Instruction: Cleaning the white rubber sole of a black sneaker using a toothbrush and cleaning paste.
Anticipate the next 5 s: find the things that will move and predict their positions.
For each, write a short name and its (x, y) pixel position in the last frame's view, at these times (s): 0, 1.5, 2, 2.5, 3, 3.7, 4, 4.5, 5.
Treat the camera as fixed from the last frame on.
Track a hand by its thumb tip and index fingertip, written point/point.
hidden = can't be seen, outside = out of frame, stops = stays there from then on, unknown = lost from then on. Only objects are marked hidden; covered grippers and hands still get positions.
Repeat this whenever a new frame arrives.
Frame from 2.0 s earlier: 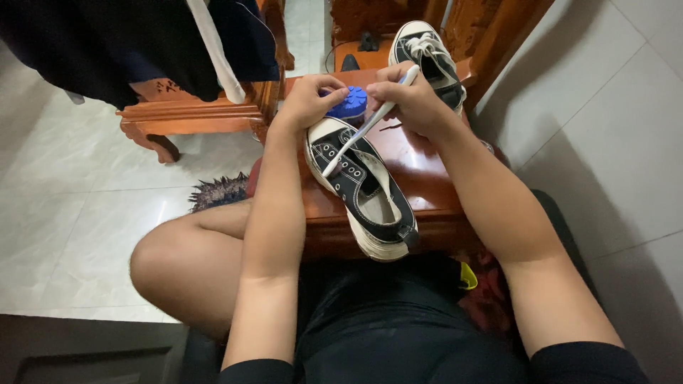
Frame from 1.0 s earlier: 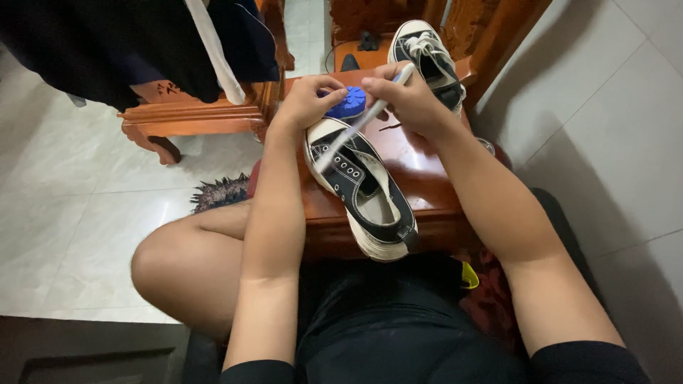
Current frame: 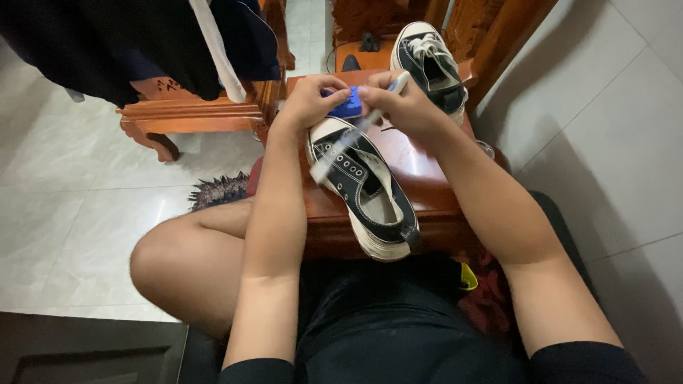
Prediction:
black sneaker without laces: (364, 189) (364, 189) (364, 189) (368, 188) (369, 188) (394, 175) (400, 170) (408, 161) (397, 174)
white and blue toothbrush: (363, 126) (399, 99) (404, 93) (404, 90) (404, 85) (421, 85) (420, 86) (426, 95) (403, 81)
left hand: (349, 94)/(350, 95) (365, 104)/(354, 118) (369, 126)/(353, 132) (374, 160)/(371, 145) (376, 159)/(368, 145) (392, 131)/(392, 117) (396, 123)/(392, 114) (384, 90)/(372, 100) (364, 95)/(343, 107)
right hand: (356, 95)/(364, 115) (424, 31)/(408, 82) (434, 22)/(416, 72) (434, 21)/(414, 70) (438, 17)/(416, 64) (444, 16)/(436, 55) (441, 18)/(435, 55) (448, 13)/(430, 53) (458, 21)/(430, 56)

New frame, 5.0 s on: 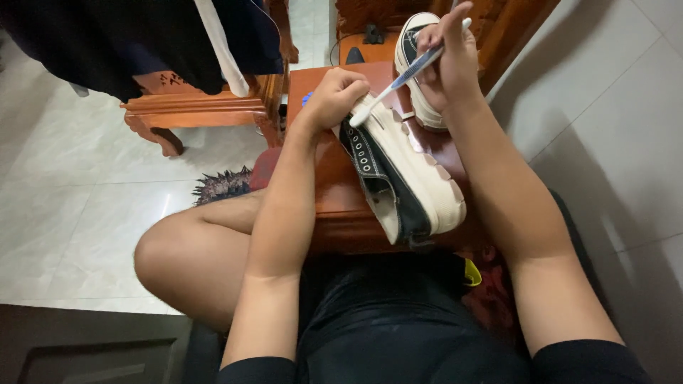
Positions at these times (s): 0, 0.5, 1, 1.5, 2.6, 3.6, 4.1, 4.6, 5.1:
black sneaker without laces: (401, 169) (391, 172) (388, 172) stops
white and blue toothbrush: (408, 74) (410, 80) (413, 79) (415, 90) (412, 73) (421, 89) (418, 93) (424, 89) (422, 86)
left hand: (367, 88)/(346, 100) (367, 89)/(346, 101) (368, 90)/(346, 102) (367, 91)/(365, 104) (368, 90)/(359, 107) stops
right hand: (465, 10)/(435, 47) (458, 5)/(431, 49) (460, 2)/(440, 49) (453, 4)/(435, 54) outside/(436, 48) (445, 3)/(438, 54) (435, 6)/(428, 56) (443, 4)/(434, 55) (456, 1)/(441, 52)

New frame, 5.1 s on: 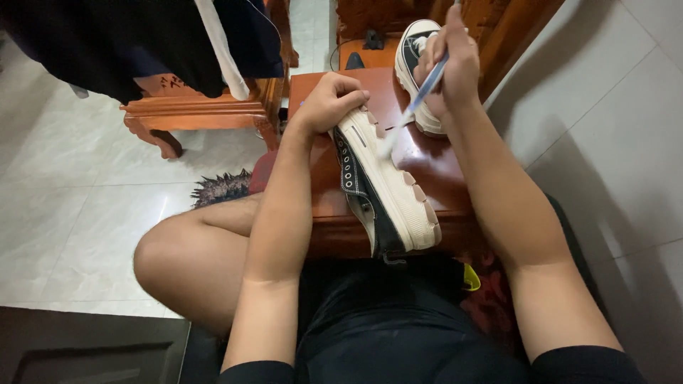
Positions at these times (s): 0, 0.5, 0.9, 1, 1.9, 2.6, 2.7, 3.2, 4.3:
white and blue toothbrush: (422, 93) (420, 87) (423, 89) (427, 85) (427, 81) (427, 84) (426, 77) (428, 76) (430, 99)
right hand: (456, 10)/(440, 60) (464, 10)/(444, 58) (461, 9)/(444, 57) (467, 7)/(450, 56) (484, 5)/(453, 54) (482, 6)/(449, 56) (486, 4)/(453, 54) (487, 3)/(454, 53) (463, 9)/(443, 64)

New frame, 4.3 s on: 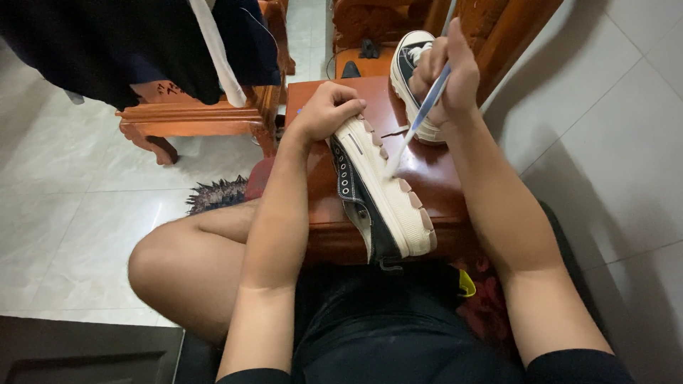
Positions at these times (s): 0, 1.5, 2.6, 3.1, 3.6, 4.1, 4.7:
white and blue toothbrush: (426, 108) (416, 111) (407, 88) stops
right hand: (457, 22)/(438, 74) (429, 43)/(428, 85) (410, 19)/(416, 61) (433, 5)/(414, 67) (437, 9)/(423, 61) (440, 12)/(418, 59) (449, 9)/(419, 62)

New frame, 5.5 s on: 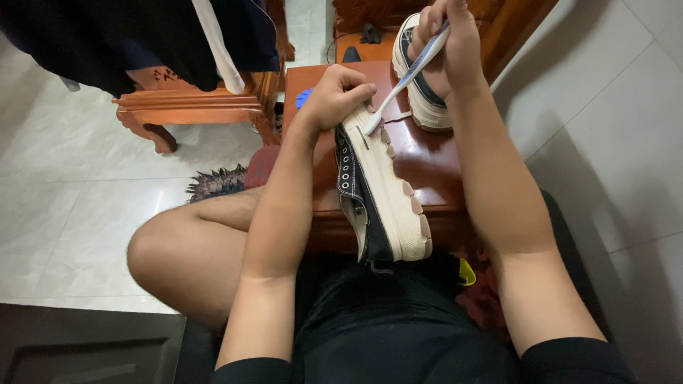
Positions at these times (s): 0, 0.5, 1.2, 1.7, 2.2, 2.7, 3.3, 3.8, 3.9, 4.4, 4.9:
white and blue toothbrush: (413, 70) (415, 70) (406, 69) (404, 75) (403, 100) (406, 88) (406, 77) (404, 99) (403, 109) (396, 145) (391, 154)
left hand: (374, 89)/(370, 112) (376, 87)/(367, 110) (375, 88)/(350, 104) (375, 89)/(353, 106) (374, 90)/(363, 110) (375, 90)/(362, 111) (373, 91)/(360, 111) stops
right hand: outside/(438, 32) outside/(434, 22) outside/(440, 28) outside/(437, 32) outside/(421, 48) outside/(431, 39) outside/(438, 25) outside/(415, 46) (409, 11)/(406, 59) (388, 78)/(397, 105) (384, 107)/(378, 100)

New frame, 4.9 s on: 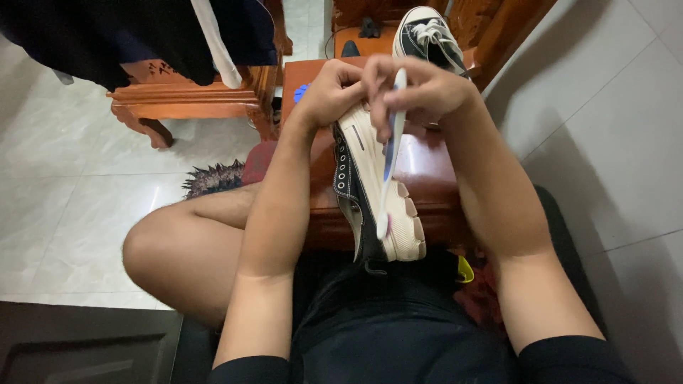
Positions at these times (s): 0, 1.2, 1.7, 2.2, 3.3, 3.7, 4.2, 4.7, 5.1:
white and blue toothbrush: (391, 151) (392, 147) (405, 94) (393, 149) (382, 152) (394, 98) (374, 136) (399, 102) (384, 123)
right hand: (384, 103)/(378, 97) (362, 105)/(378, 107) (386, 43)/(397, 50) (367, 109)/(384, 112) (366, 106)/(386, 117) (384, 35)/(390, 51) (373, 96)/(375, 98) (403, 63)/(403, 48) (381, 87)/(377, 77)

